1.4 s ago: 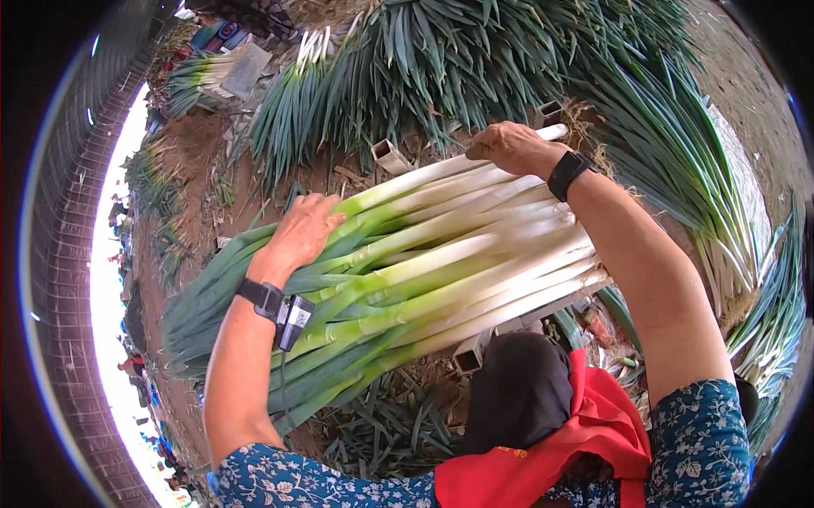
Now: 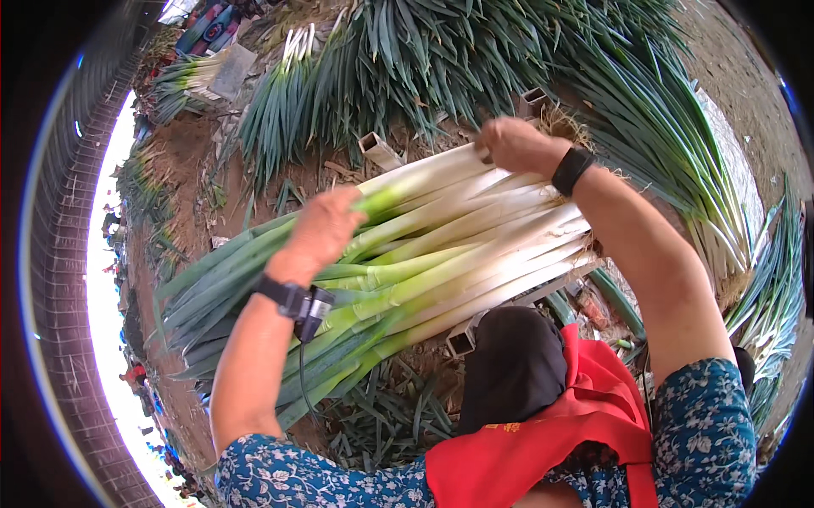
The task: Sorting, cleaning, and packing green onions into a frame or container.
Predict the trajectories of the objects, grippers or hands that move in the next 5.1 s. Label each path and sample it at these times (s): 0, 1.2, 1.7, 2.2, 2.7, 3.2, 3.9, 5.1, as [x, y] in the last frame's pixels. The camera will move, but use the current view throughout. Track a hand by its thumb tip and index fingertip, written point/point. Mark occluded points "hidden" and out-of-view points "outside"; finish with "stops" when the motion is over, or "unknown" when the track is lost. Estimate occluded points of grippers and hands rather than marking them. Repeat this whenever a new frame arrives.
green onion: [388, 190] [366, 194] hidden hidden hidden hidden hidden hidden
green onion: hidden [380, 269] [375, 206] [391, 191] hidden hidden hidden hidden
left hand: [360, 215]/[356, 200] [323, 297]/[326, 265] [340, 228]/[338, 204] [378, 212]/[380, 181] [323, 300]/[309, 269] [267, 321]/[258, 329] [221, 309]/[203, 299] [190, 352]/[179, 344]
right hand: [486, 149]/[480, 149] [528, 228]/[523, 207] [474, 170]/[462, 158] [484, 151]/[484, 141] [497, 230]/[490, 220] [487, 216]/[471, 159] [483, 213]/[474, 156] [444, 215]/[450, 159]

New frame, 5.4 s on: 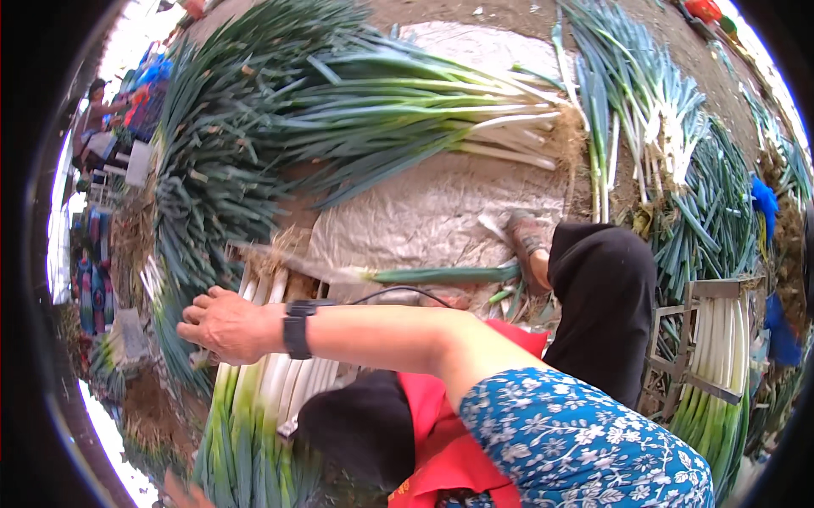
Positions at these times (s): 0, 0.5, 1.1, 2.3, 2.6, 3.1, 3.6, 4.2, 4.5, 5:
bunch of green onions: hidden [450, 97] [438, 115] [443, 206] [446, 216] [451, 213] [286, 399] [247, 435] stops
left hand: [193, 476]/[178, 461] [439, 330]/[437, 313] [437, 298]/[430, 284] [459, 253]/[457, 260] [467, 246]/[473, 253] [486, 251]/[501, 247] [380, 487]/[362, 420] [256, 452]/[259, 434] [265, 460]/[266, 443] [281, 468]/[258, 465]
right hand: [223, 350]/[198, 326] [521, 122]/[510, 93] [531, 148]/[526, 102] [508, 247]/[514, 229] [488, 264]/[488, 259] [522, 331]/[511, 296] [490, 472]/[448, 450] [271, 304]/[248, 310] [284, 362]/[257, 368] [301, 357]/[278, 347]

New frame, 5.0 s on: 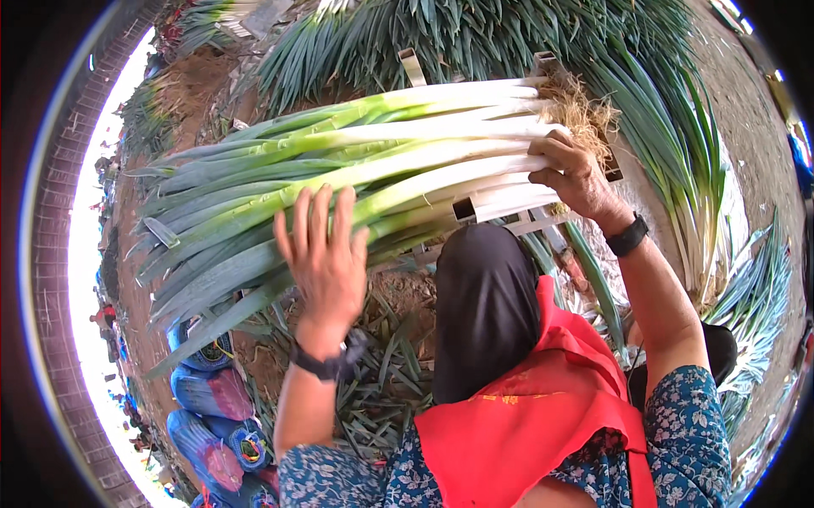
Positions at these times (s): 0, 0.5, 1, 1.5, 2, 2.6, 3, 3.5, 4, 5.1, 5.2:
green onion: [362, 133] [362, 133] [347, 146] [341, 170] [349, 211] [378, 216] [386, 223] [378, 229] [378, 229] hidden hidden
green onion: hidden hidden hidden hidden [356, 185] [356, 185] [356, 185] [348, 180] [384, 128] [382, 185] [387, 181]
left hand: [361, 234]/[348, 203] [385, 233]/[388, 207] [389, 235]/[386, 213] [393, 230]/[390, 211] [369, 259]/[382, 233] [349, 228]/[357, 198] [379, 241]/[374, 202] [329, 218]/[316, 180] [335, 157]/[332, 128] [316, 215]/[324, 173] [309, 218]/[315, 177]
right hand: [533, 180]/[530, 151] [545, 196]/[543, 173] [494, 168]/[487, 134] [518, 180]/[516, 154] [519, 188]/[513, 164] [526, 182]/[519, 152] [525, 210]/[528, 162] [495, 159]/[486, 134] [497, 125]/[493, 96] [523, 81]/[526, 74] [550, 80]/[550, 70]

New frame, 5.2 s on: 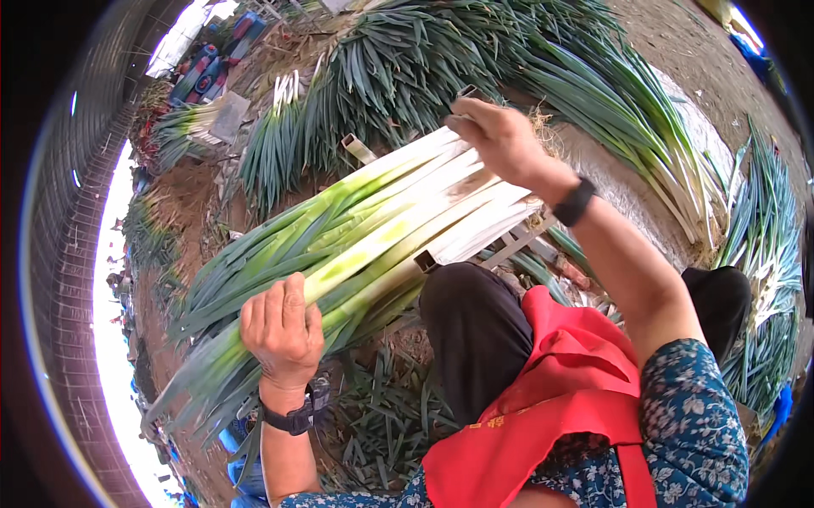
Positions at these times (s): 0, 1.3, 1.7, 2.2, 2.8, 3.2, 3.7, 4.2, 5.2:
green onion: [350, 260] [356, 259] [359, 211] hidden hidden hidden hidden hidden hidden
bunch of green onions: hidden hidden hidden hidden [679, 136] [664, 139] [664, 131] [718, 167] [680, 236]
left hand: [302, 304]/[295, 273] [312, 296]/[296, 274] [353, 234]/[343, 209] [343, 214]/[332, 191] [624, 277]/[619, 261] [613, 270]/[603, 263] [631, 268]/[622, 262] [696, 210]/[693, 226] [691, 239]/[696, 233]
right hand: [451, 125]/[452, 114] [472, 216]/[465, 175] [452, 166]/[455, 163] [581, 76]/[578, 70] [711, 227]/[715, 219] [688, 219]/[689, 214] [679, 209]/[684, 204] [733, 256]/[727, 230] [674, 433]/[671, 372]

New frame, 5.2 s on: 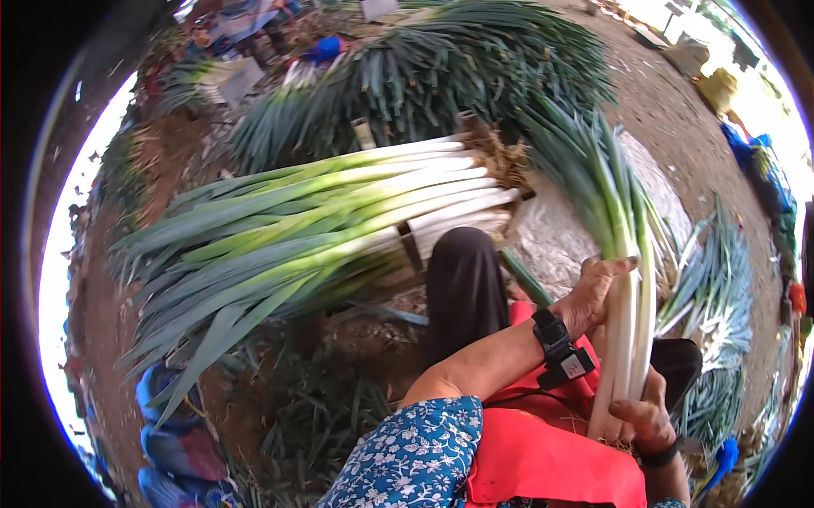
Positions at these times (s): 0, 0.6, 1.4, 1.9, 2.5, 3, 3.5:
bunch of green onions: [623, 248] [306, 198] [345, 177] [352, 194] [339, 176] [341, 173] [335, 189]
left hand: [634, 257]/[639, 255] [334, 187]/[354, 185] [299, 163]/[298, 152] [336, 162]/[325, 162] [341, 164]/[321, 158] [346, 153]/[339, 160] [341, 168]/[339, 169]
right hand: [620, 407]/[613, 363] [484, 176]/[464, 155] [457, 156]/[450, 145] [451, 138]/[452, 141] [396, 171]/[397, 165] [418, 154]/[419, 152] [407, 158]/[402, 145]

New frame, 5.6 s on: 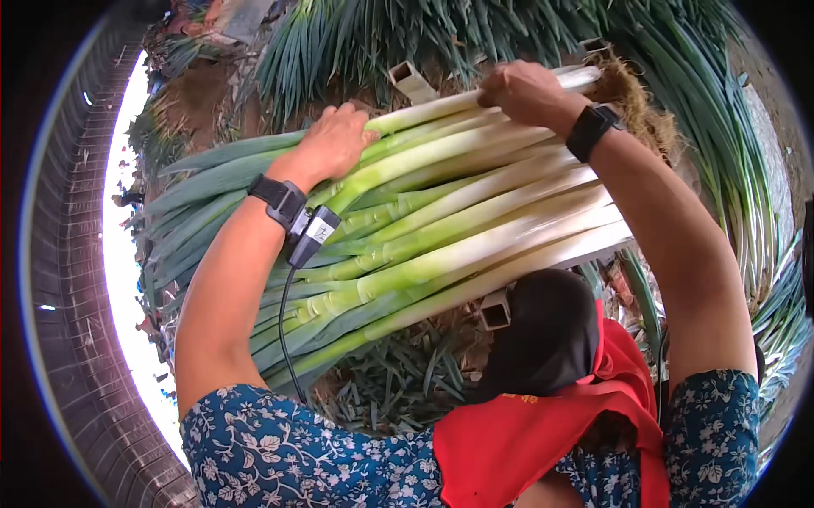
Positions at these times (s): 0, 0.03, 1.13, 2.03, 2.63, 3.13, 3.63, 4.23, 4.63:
bunch of green onions: hidden hidden [722, 177] [707, 191] [698, 201] [693, 198] [677, 314] [763, 423] [319, 297]
left hand: [369, 140]/[353, 133] [368, 139]/[351, 132] [503, 216]/[501, 160] [475, 210]/[471, 153] [488, 207]/[469, 153] [487, 217]/[487, 163] [662, 338]/[641, 331] outside/[763, 427] [383, 383]/[353, 324]
right hand: [493, 101]/[489, 99] [495, 100]/[490, 97] [721, 252]/[736, 243] [731, 235]/[738, 229] [703, 248]/[722, 230] [702, 254]/[717, 236] [646, 409]/[653, 385] [650, 490]/[693, 447] [606, 245]/[522, 159]

